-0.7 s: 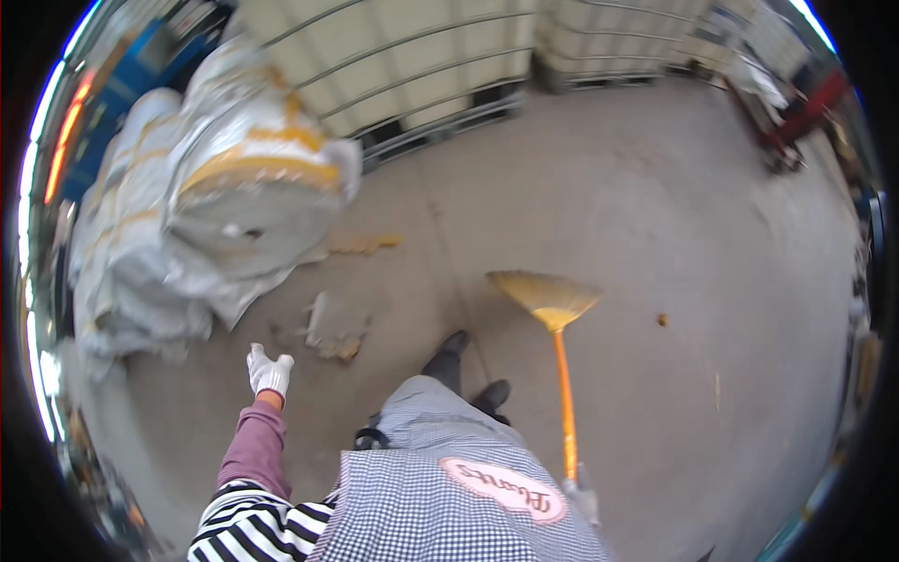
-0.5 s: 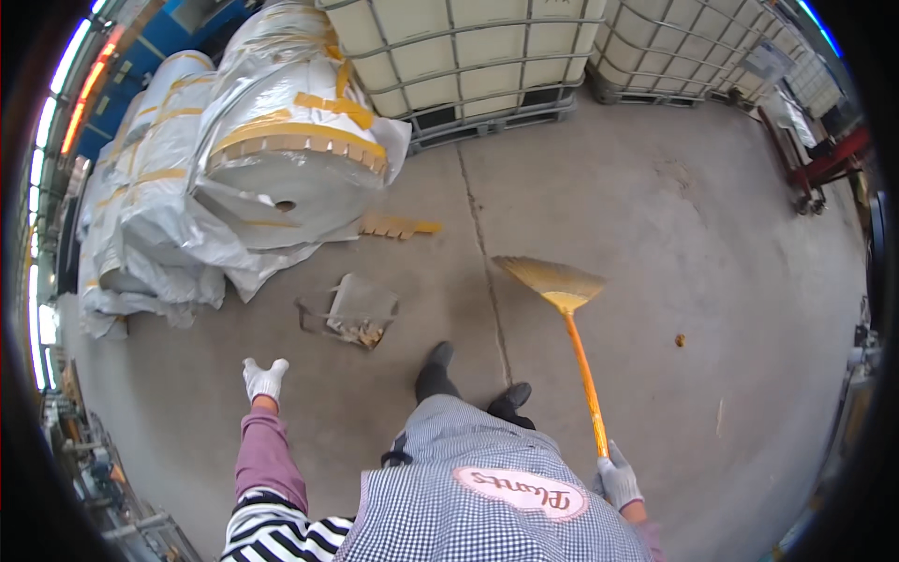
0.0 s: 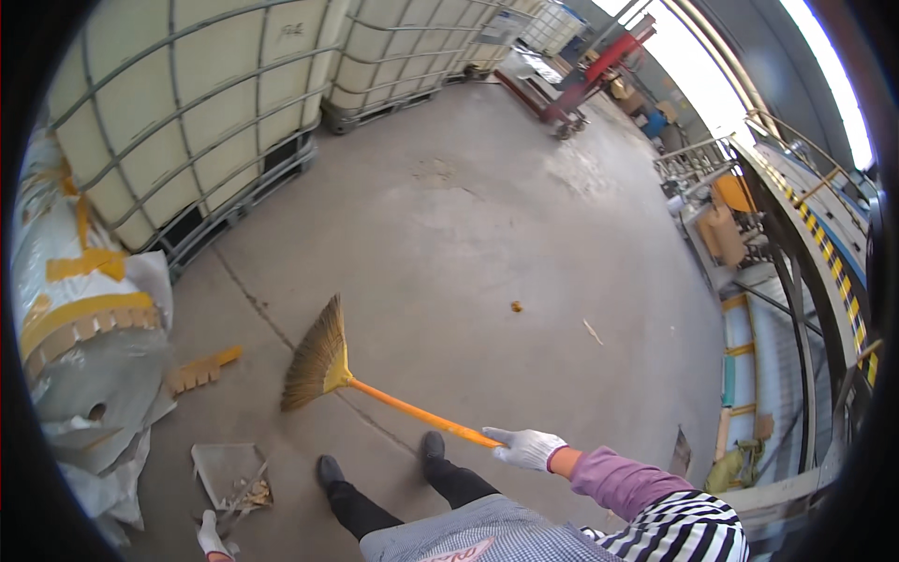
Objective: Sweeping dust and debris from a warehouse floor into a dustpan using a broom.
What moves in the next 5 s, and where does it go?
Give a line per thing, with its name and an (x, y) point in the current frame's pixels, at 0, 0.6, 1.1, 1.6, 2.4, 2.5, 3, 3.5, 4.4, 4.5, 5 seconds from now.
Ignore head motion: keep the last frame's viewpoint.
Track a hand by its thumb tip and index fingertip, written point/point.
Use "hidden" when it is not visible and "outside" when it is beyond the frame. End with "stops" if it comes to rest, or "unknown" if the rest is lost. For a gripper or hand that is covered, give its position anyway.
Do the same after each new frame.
straw broom with orange handle: (351, 382) (589, 320) (669, 318) (665, 327) (694, 334) (692, 321) (690, 215) (670, 188) (643, 151) (649, 160) (678, 195)
gray long-handled dustpan: (232, 478) (413, 387) (456, 300) (563, 226) (615, 238) (611, 237) (608, 218) (622, 203) hidden hidden hidden
small crumpled brown scrap: (515, 306) (613, 329) (675, 342) (692, 349) hidden hidden hidden hidden hidden hidden hidden
thin tan stick-like scrap: (593, 332) (593, 332) (613, 334) (630, 335) hidden hidden hidden hidden hidden hidden hidden
left hand: (212, 506)/(212, 508) (302, 433)/(302, 438) (427, 248)/(416, 254) (594, 189)/(584, 187) (626, 211)/(621, 213) (619, 213)/(614, 214) (611, 206)/(607, 209) (621, 208)/(617, 209) (628, 125)/(625, 124) (627, 123)/(624, 122) (636, 128)/(635, 128)
right hand: (500, 449)/(494, 428) (625, 368)/(619, 366) (679, 360)/(676, 363) (681, 358)/(676, 358) (680, 353)/(676, 356) (681, 339)/(677, 341) (698, 240)/(697, 241) (689, 206)/(686, 207) (654, 164)/(651, 167) (660, 172)/(657, 175) (683, 199)/(683, 202)

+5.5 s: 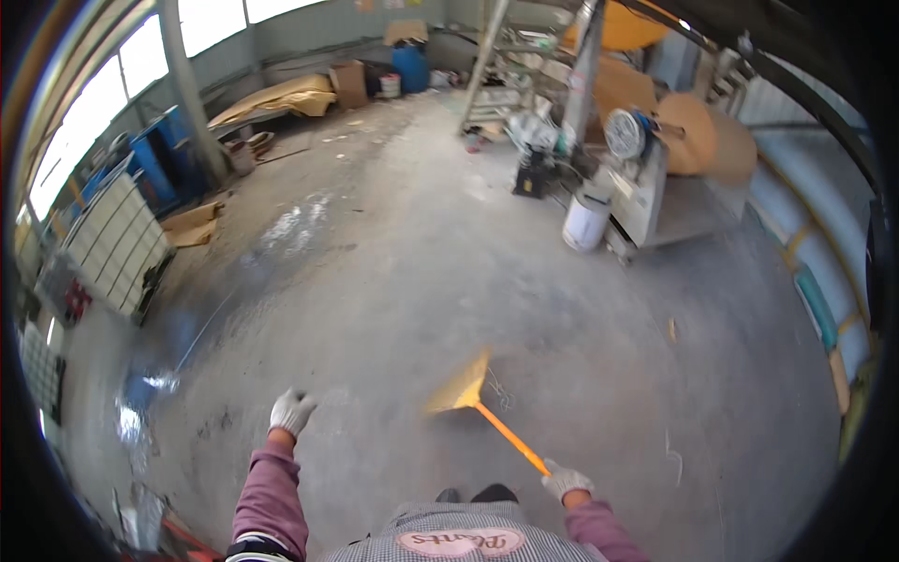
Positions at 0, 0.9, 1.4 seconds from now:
straw broom with orange handle: (479, 406) (537, 218) (451, 139)
left hand: (310, 401)/(302, 395) (308, 247)/(305, 257) (287, 229)/(285, 231)
right hand: (546, 475)/(550, 462) (538, 246)/(540, 251) (459, 165)/(462, 167)

